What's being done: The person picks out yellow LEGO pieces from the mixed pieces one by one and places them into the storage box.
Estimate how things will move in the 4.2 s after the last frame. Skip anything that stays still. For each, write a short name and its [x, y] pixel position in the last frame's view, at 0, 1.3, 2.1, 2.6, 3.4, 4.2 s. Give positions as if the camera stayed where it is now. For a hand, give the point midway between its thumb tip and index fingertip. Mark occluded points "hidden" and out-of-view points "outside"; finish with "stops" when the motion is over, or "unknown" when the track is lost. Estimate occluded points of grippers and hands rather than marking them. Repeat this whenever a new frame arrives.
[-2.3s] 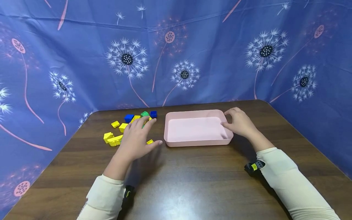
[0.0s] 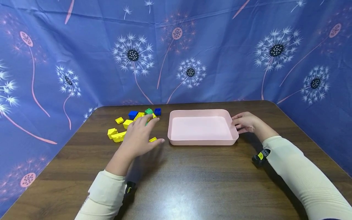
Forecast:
small square yellow LEGO plate: [153, 140] [153, 140] [153, 140] [156, 141] [157, 141] [166, 128]
left hand: [164, 130] [153, 138] [161, 144] [161, 147] [160, 146] [172, 133]

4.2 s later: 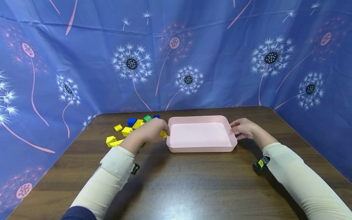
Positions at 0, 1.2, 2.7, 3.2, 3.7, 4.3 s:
small square yellow LEGO plate: [164, 134] [190, 124] [194, 132] stops
left hand: [170, 139] [195, 127] [200, 131] [200, 130] [194, 132] [187, 134]

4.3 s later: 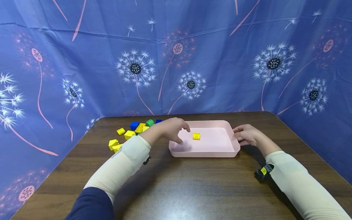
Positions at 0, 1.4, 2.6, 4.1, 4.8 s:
rectangular yellow LEGO plate: [138, 145] [138, 145] [143, 145] [165, 133] [182, 128]
left hand: [190, 138] [157, 143] [150, 146] [172, 134] [190, 129]

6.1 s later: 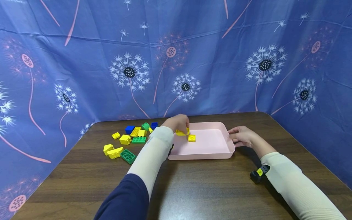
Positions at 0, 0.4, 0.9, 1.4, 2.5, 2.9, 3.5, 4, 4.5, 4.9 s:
left hand: [191, 133] [189, 134] [188, 131] [185, 129] [165, 147] [162, 150] [152, 149] [133, 145] [118, 143] [112, 143]

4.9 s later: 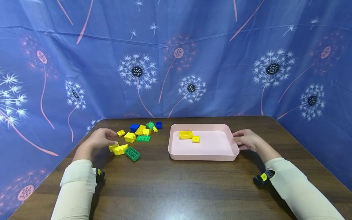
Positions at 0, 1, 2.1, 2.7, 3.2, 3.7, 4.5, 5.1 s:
short curved yellow LEGO brick: [113, 146] [113, 146] [118, 137] [136, 136] [152, 135] [166, 136] [180, 141] [183, 146]
left hand: [118, 141] [116, 146] [122, 137] [142, 137] [156, 137] [171, 139] [186, 144] [188, 149]

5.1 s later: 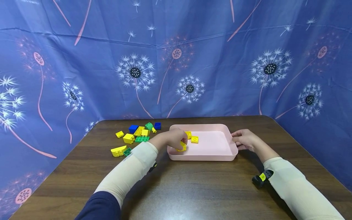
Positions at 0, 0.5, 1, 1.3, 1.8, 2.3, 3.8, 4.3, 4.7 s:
left hand: [187, 150] [186, 150] [187, 146] [184, 146] [174, 146] [164, 148] [125, 148] [123, 152] [124, 151]

